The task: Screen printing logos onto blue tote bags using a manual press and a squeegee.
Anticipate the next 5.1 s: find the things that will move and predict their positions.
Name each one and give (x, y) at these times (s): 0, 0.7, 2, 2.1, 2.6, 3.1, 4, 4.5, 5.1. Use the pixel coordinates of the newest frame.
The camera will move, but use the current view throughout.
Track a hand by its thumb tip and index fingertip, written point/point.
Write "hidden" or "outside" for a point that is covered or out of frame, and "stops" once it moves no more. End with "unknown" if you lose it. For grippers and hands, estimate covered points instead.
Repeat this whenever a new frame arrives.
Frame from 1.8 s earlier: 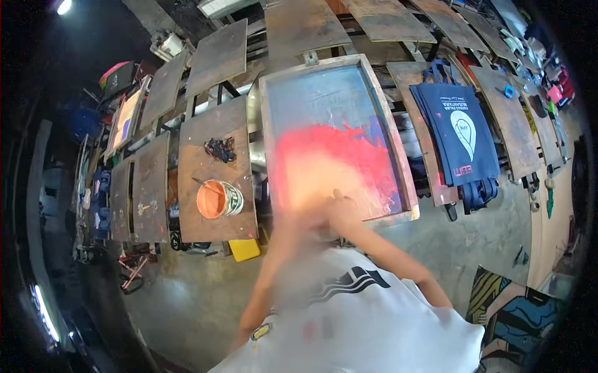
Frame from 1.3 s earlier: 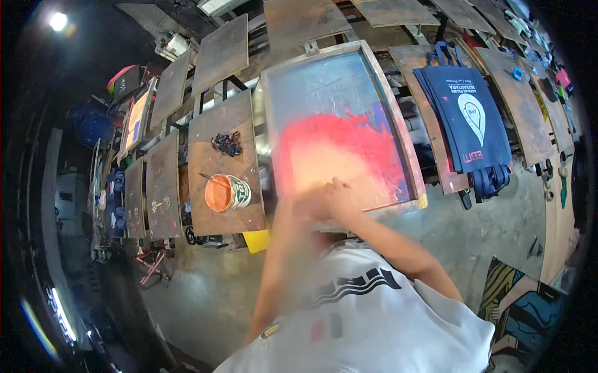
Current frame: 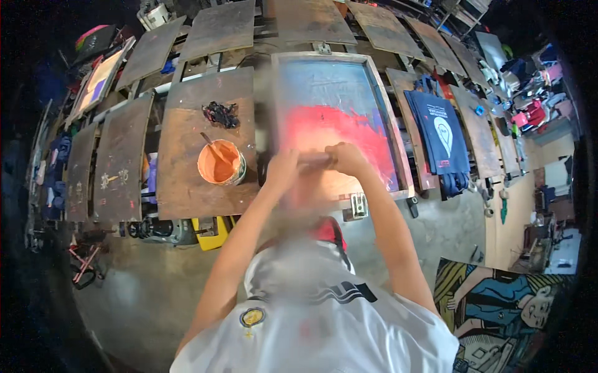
wooden squeegee: (313, 160) (321, 166) (326, 178) (329, 178) (318, 168) (329, 181) (318, 183) stops
left hand: (305, 165)/(297, 155) (311, 180)/(303, 169) (314, 183)/(312, 169) (316, 186)/(315, 172) (306, 173)/(303, 163) (319, 194)/(315, 178) (309, 197)/(304, 182) (305, 183)/(306, 173) (312, 190)/(307, 180)
right hand: (329, 166)/(330, 156) (333, 168)/(332, 157) (341, 188)/(344, 178) (342, 188)/(345, 178) (331, 172)/(333, 162) (343, 187)/(343, 177) (335, 191)/(335, 178) (333, 182)/(337, 175) (333, 174)/(333, 169)

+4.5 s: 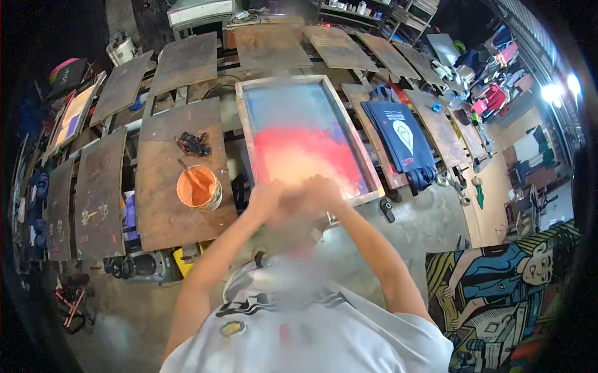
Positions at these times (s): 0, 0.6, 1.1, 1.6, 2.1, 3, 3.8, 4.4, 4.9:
wooden squeegee: (293, 198) (292, 194) (289, 192) (284, 192) (309, 194) (299, 198) (343, 170) (287, 163) (286, 163)
left hand: (280, 198)/(280, 189) (287, 204)/(281, 195) (281, 201)/(279, 186) (282, 201)/(273, 194) (307, 203)/(298, 191) (296, 207)/(289, 202) (332, 163)/(343, 157) (284, 166)/(283, 148) (279, 167)/(276, 153)
right hand: (307, 194)/(309, 187) (305, 186)/(305, 182) (306, 200)/(308, 190) (300, 189)/(296, 181) (329, 195)/(322, 186) (305, 187)/(302, 184) (347, 188)/(352, 182) (298, 168)/(301, 163) (302, 174)/(301, 162)

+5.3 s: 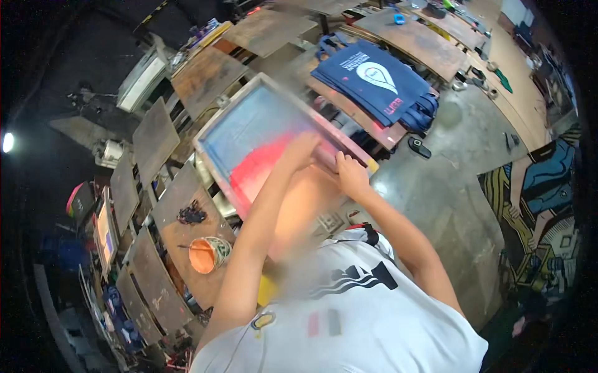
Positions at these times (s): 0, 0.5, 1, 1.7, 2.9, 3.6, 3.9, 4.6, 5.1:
wooden squeegee: (326, 157) (298, 156) (250, 197) (269, 174) (262, 187) (317, 157) (324, 161) (250, 207) (255, 196)
left hand: (313, 161)/(319, 143) (291, 160)/(287, 145) (250, 202)/(238, 195) (262, 181)/(253, 166) (259, 194)/(253, 175) (301, 162)/(301, 147) (317, 165)/(316, 146) (251, 213)/(237, 208) (253, 206)/(239, 198)
right hand: (337, 171)/(340, 160) (314, 162)/(313, 151) (265, 188)/(258, 182) (288, 175)/(280, 165) (279, 193)/(279, 182) (315, 174)/(334, 161) (333, 172)/(340, 159) (263, 197)/(256, 191) (274, 195)/(264, 188)

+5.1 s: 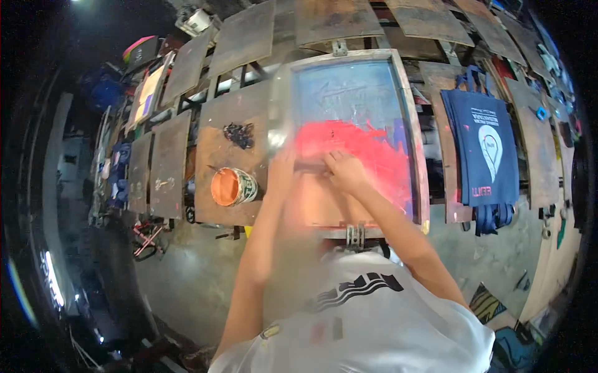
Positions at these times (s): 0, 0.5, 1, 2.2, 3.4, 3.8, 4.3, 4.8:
wooden squeegee: (311, 165) (327, 147) (318, 151) (319, 166) (327, 177) (367, 185) (339, 180) (336, 176)
left hand: (302, 171)/(295, 155) (319, 149)/(319, 130) (312, 159)/(301, 144) (311, 172)/(297, 160) (323, 184)/(312, 168) (356, 181)/(358, 159) (329, 183)/(335, 160) (326, 179)/(332, 160)
right hand: (329, 177)/(325, 165) (337, 160)/(345, 146) (334, 158)/(334, 137) (334, 166)/(334, 151) (336, 189)/(345, 168) (366, 200)/(383, 184) (339, 197)/(360, 188) (336, 197)/(352, 189)

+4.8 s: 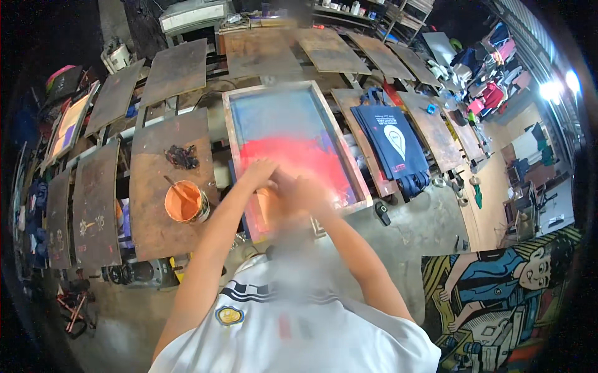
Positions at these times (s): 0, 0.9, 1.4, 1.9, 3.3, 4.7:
wooden squeegee: (282, 179) (284, 184) (270, 181) (284, 207) (261, 202) (283, 217)
left hand: (272, 186)/(274, 168) (270, 184)/(276, 166) (259, 182)/(268, 166) (276, 216)/(268, 200) (259, 211)/(248, 198) (285, 226)/(273, 214)
right hand: (288, 196)/(299, 186) (286, 199)/(296, 191) (275, 196)/(286, 190) (297, 207)/(295, 193) (279, 202)/(274, 188) (294, 211)/(290, 203)

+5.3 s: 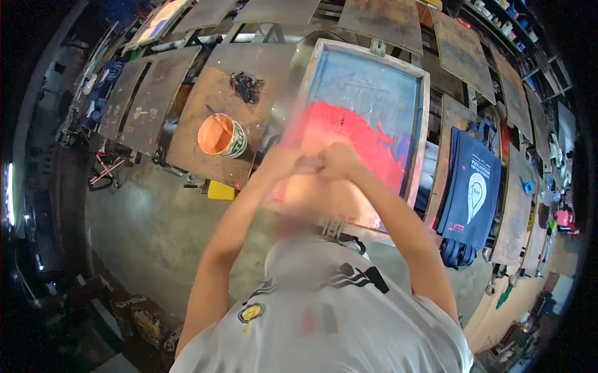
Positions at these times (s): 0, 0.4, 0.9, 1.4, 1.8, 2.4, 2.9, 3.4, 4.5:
wooden squeegee: (308, 165) (317, 165) (315, 171) (314, 176) (315, 159) (309, 190) (307, 208) (309, 168) (299, 205)
left hand: (309, 174)/(298, 161) (320, 169)/(307, 158) (304, 184)/(307, 164) (304, 181)/(305, 168) (307, 170)/(309, 154) (297, 188)/(297, 182) (296, 204)/(298, 199) (298, 168)/(302, 160) (286, 207)/(290, 198)
right hand: (326, 172)/(326, 164) (330, 174)/(334, 164) (332, 179)/(325, 166) (329, 182)/(329, 175) (331, 168)/(330, 159) (324, 190)/(323, 183) (319, 209)/(321, 197) (324, 171)/(324, 164) (317, 211)/(318, 205)

